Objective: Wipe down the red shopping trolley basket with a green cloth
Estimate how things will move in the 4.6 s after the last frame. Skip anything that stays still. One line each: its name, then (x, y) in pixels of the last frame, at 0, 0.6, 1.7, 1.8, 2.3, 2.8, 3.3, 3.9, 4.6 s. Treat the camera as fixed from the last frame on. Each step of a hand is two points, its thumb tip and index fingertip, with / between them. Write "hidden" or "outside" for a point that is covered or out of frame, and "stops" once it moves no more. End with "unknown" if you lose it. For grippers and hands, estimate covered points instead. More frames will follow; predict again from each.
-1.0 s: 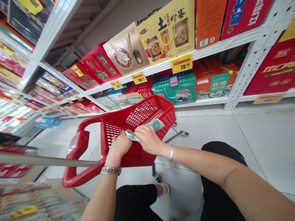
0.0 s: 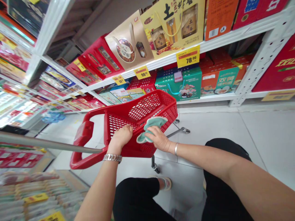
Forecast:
red shopping trolley: (136, 125) (136, 123) (137, 125) (136, 125) (136, 124) (137, 125) (133, 121) (127, 124) (124, 120)
green cloth: (151, 128) (165, 128) (154, 144) (159, 137) (152, 113) (159, 122) (164, 117) (155, 133) (156, 128)
left hand: (117, 128)/(118, 129) (116, 127)/(117, 129) (116, 130)/(117, 132) (115, 130)/(117, 132) (117, 129)/(118, 131) (118, 132)/(119, 134) (111, 128)/(112, 128) (120, 134)/(122, 130) (127, 131)/(125, 129)
right hand: (136, 138)/(130, 137) (153, 126)/(150, 128) (142, 140)/(142, 144) (147, 135)/(146, 138) (141, 120)/(135, 115) (148, 122)/(142, 118) (155, 119)/(150, 117) (147, 132)/(137, 133) (148, 129)/(139, 130)

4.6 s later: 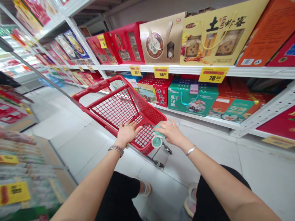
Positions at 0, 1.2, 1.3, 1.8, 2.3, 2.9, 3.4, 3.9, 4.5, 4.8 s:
red shopping trolley: (128, 117) (132, 121) (132, 121) (134, 121) (138, 119) (154, 113) (160, 119) (163, 116) (156, 113) (154, 112)
green cloth: (158, 135) (164, 128) (163, 126) (164, 123) (150, 140) (153, 134) (202, 99) (149, 139) (163, 127) (143, 144)
left hand: (127, 128)/(125, 125) (130, 137)/(128, 130) (132, 138)/(129, 130) (134, 138)/(132, 130) (118, 130)/(117, 125) (124, 134)/(125, 131) (128, 135)/(127, 133) (124, 134)/(123, 132) (122, 129)/(124, 128) (125, 132)/(127, 131)
right hand: (150, 133)/(140, 131) (159, 127)/(151, 118) (156, 128)/(151, 116) (154, 124)/(152, 120) (144, 145)/(141, 140) (135, 146)/(127, 139) (173, 109)/(169, 103) (138, 151)/(128, 148) (153, 132)/(146, 126) (129, 147)/(126, 150)

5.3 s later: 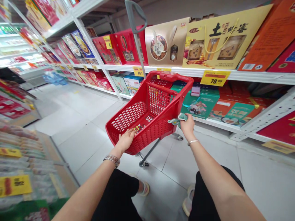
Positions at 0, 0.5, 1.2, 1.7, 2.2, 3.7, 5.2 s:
red shopping trolley: (150, 114) (149, 116) (151, 117) (151, 119) (162, 117) (160, 114) (162, 118)
green cloth: (179, 119) (140, 134) (153, 129) (178, 111) (160, 121) (157, 127) (186, 111)
left hand: (119, 133)/(123, 132) (122, 136)/(124, 132) (122, 136)/(128, 136) (125, 139)/(130, 136) (128, 131)/(133, 130) (130, 127)/(133, 127) (131, 134)/(136, 134)
right hand: (168, 120)/(167, 114) (130, 140)/(120, 137) (141, 133)/(136, 126) (164, 115)/(155, 111) (149, 125)/(141, 119) (146, 128)/(139, 125) (176, 117)/(167, 111)

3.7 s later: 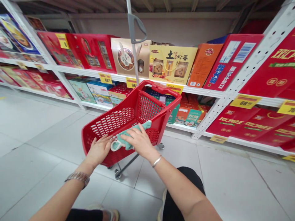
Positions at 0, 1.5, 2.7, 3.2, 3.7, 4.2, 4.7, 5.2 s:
red shopping trolley: (131, 123) (132, 127) (126, 127) (121, 132) (121, 132) (121, 133) (123, 132) (126, 125)
green cloth: (127, 137) (151, 119) (126, 142) (157, 126) (152, 121) (155, 117) (156, 118) (136, 129)
left hand: (97, 142)/(103, 140) (98, 150)/(104, 148) (74, 143)/(77, 141) (113, 137)/(114, 129) (117, 135)/(117, 126) (115, 137)/(116, 128) (86, 145)/(90, 141) (91, 143)/(94, 136)
right hand: (115, 140)/(108, 138) (144, 125)/(136, 120) (113, 145)/(106, 147) (154, 130)/(141, 126) (136, 130)/(128, 122) (147, 124)/(141, 114) (147, 126)/(141, 116) (115, 143)/(105, 138)

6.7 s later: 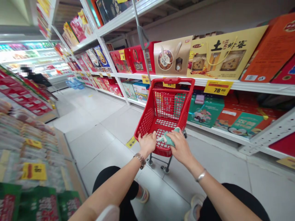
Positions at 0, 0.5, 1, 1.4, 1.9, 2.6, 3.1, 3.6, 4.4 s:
red shopping trolley: (165, 118) (165, 120) (167, 117) (165, 118) (156, 120) (156, 124) (162, 123) (168, 124) (163, 125)
green cloth: (168, 138) (172, 144) (175, 142) (186, 144) (190, 132) (200, 128) (202, 129) (175, 129) (185, 130)
left hand: (141, 134)/(141, 137) (140, 131)/(141, 126) (145, 128)/(144, 124) (153, 135)/(151, 130) (150, 131)/(151, 126) (124, 119)/(124, 117) (138, 115)/(137, 114) (149, 117)/(149, 112) (146, 118)/(145, 113)
right hand: (158, 145)/(150, 137) (162, 149)/(153, 145) (152, 152)/(144, 143) (166, 153)/(157, 146) (174, 137)/(169, 132) (185, 131)/(181, 125) (179, 129)/(182, 122) (160, 130)/(154, 120) (169, 131)/(163, 122)

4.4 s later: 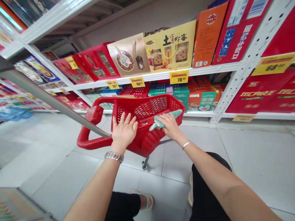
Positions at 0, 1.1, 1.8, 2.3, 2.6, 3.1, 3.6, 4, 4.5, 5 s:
red shopping trolley: (142, 123) (138, 127) (138, 123) (138, 124) (138, 125) (136, 127) (137, 125) (135, 127) stops
green cloth: (162, 120) (176, 114) (139, 135) (144, 130) (160, 121) (169, 113) (134, 139) (152, 125) (166, 115) (140, 131)
left hand: (123, 123)/(122, 118) (123, 127)/(119, 122) (120, 125)/(119, 118) (117, 123)/(118, 117) (117, 123)/(118, 116) (115, 124)/(117, 116) (115, 124)/(117, 117) (116, 126)/(117, 118) (116, 127)/(117, 119) (114, 125)/(115, 117)
right hand: (150, 127)/(142, 120) (164, 118)/(160, 111) (124, 143)/(114, 137) (134, 136)/(124, 131) (151, 128)/(142, 119) (158, 118)/(156, 107) (121, 144)/(111, 141) (142, 130)/(133, 123) (157, 118)/(151, 110) (127, 140)/(117, 131)

